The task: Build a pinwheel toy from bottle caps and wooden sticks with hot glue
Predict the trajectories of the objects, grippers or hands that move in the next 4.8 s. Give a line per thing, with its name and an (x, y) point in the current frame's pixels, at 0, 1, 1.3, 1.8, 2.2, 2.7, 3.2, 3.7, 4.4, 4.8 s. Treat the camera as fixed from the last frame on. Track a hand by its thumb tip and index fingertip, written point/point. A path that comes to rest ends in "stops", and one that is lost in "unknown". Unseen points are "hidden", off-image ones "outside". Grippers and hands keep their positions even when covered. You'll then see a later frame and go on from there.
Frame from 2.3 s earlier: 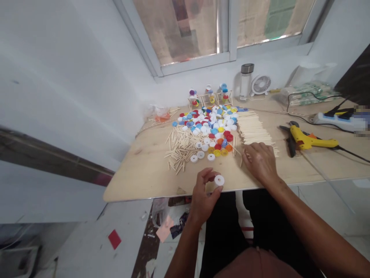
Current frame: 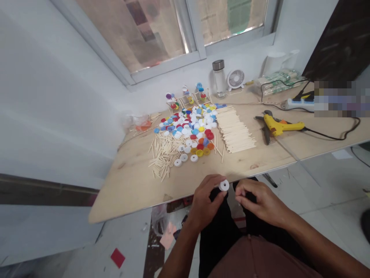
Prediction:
white bottle cap with hole: (224, 185) (223, 189) (211, 178) (212, 175) (212, 175) (213, 174) (212, 174) (205, 171) stops
left hand: (224, 192)/(226, 181) (222, 193)/(224, 184) (210, 182)/(211, 174) (209, 180)/(212, 169) (209, 179)/(212, 170) (210, 179)/(212, 169) (210, 179)/(212, 169) (202, 177)/(206, 167) (165, 166)/(165, 164) (174, 162)/(171, 162)
right hand: (237, 199)/(240, 203) (234, 192)/(237, 203) (238, 176)/(239, 183) (243, 150)/(241, 150) (242, 149)/(243, 152) (242, 153)/(242, 155) (240, 153)/(239, 152) (231, 159)/(230, 158) stops

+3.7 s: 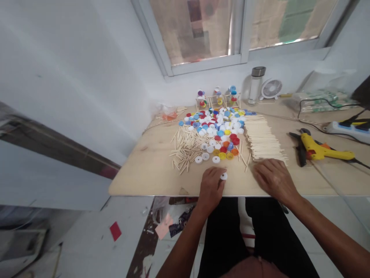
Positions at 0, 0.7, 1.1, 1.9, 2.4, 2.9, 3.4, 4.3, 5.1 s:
white bottle cap with hole: (224, 176) (221, 176) (221, 176) (221, 176) (221, 176) (221, 176) (221, 176) (227, 177) (232, 179)
small bunch of short wooden sticks: hidden hidden hidden (191, 152) (233, 159) (240, 161) stops
left hand: (223, 182)/(229, 172) (186, 160)/(186, 158) (194, 159)/(191, 158) (187, 154)/(187, 153) (224, 163)/(225, 161) (232, 165)/(235, 162) (220, 171)/(224, 167) (227, 181)/(230, 172) (232, 184)/(231, 176)
right hand: (257, 171)/(255, 170) (255, 172)/(254, 171) (255, 171)/(254, 171) (256, 171)/(254, 171) (256, 171)/(253, 172) (256, 172)/(254, 172) (256, 172)/(254, 172) (257, 172)/(254, 172) (325, 159)/(322, 154)

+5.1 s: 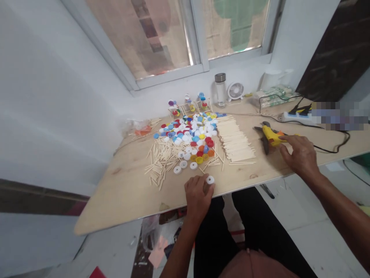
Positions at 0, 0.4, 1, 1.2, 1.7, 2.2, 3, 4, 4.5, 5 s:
yellow hot glue gun: (273, 137) (272, 137) (271, 137) (275, 135) (268, 156) (259, 189) (255, 194) (255, 196) (253, 188) (257, 188)
short wooden stick: hidden hidden hidden hidden (226, 193) (222, 185) (221, 186) (220, 189) (220, 188) (223, 180)
left hand: (211, 185)/(210, 178) (204, 180)/(205, 174) (210, 164)/(212, 167) (208, 165)/(211, 167) (226, 189)/(223, 188) (222, 189)/(222, 186) (221, 191)/(222, 186) (223, 192)/(223, 186) (223, 188)/(221, 182) (230, 182)/(225, 175)

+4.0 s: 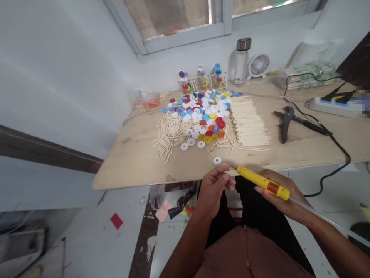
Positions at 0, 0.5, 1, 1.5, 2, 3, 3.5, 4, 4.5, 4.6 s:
yellow hot glue gun: (264, 184) (264, 176) (267, 177) (268, 179) (267, 182) (267, 182) (266, 183) (266, 181) (292, 146) (297, 138)
short wooden stick: (228, 171) (227, 171) (231, 164) (236, 167) (233, 170) (233, 169) (232, 170) (231, 167) (229, 169) (228, 171)
left hand: (231, 176)/(231, 170) (230, 172)/(228, 165) (238, 166)/(234, 158) (237, 165)/(236, 168) (235, 166)/(235, 170) (234, 169)/(234, 170) (235, 169)/(234, 171) (233, 168)/(233, 170) (231, 170)/(234, 172) (230, 171)/(233, 173)
right hand: (257, 187)/(255, 185) (257, 181)/(255, 178) (259, 181)/(257, 179) (258, 182)/(257, 181) (258, 186)/(263, 190) (258, 186)/(265, 192) (259, 188)/(263, 191) (258, 185)/(262, 188) (284, 154)/(285, 145) (292, 144)/(293, 136)

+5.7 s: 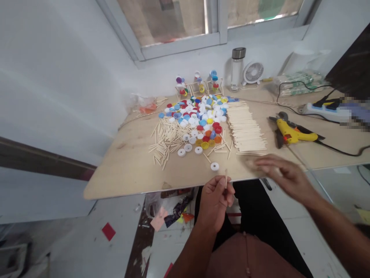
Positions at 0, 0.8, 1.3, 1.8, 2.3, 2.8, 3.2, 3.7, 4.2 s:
short wooden stick: (226, 178) (225, 165) (219, 164) (219, 165) stops
left hand: (227, 178)/(230, 182) (214, 173)/(213, 165) (214, 170)/(214, 165) (214, 170)/(215, 167) (214, 171)/(215, 167) (214, 171)/(215, 168) (213, 171)/(215, 168) (218, 177)/(219, 165) (219, 179)/(220, 166)
right hand: (265, 168)/(257, 166) (228, 167)/(227, 170) (224, 165)/(224, 168) (223, 165)/(224, 168) (223, 165)/(224, 168) (224, 165)/(223, 167) (224, 165)/(223, 167) (231, 169)/(225, 164) (232, 172)/(226, 165)

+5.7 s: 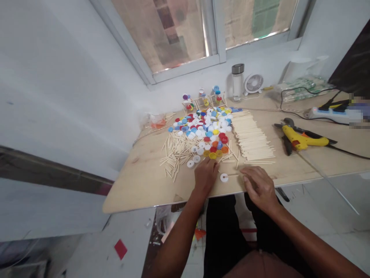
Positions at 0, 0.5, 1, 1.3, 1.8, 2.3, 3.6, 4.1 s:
short wooden stick: (220, 161) (213, 173) (236, 199) (234, 201) (231, 199) (232, 198) (230, 198) (218, 196)
left hand: (217, 165)/(217, 167) (217, 172)/(218, 173) (231, 201)/(234, 201) (233, 200)/(232, 197) (227, 200)/(231, 196) (228, 199)/(231, 196) (228, 197)/(230, 192) (220, 194)/(223, 197)
right hand: (246, 179)/(239, 173) (245, 178)/(239, 173) (242, 203)/(235, 202) (239, 207)/(235, 215) (236, 206)/(234, 215) (235, 203)/(237, 217) (234, 200)/(233, 213) (239, 201)/(233, 208)

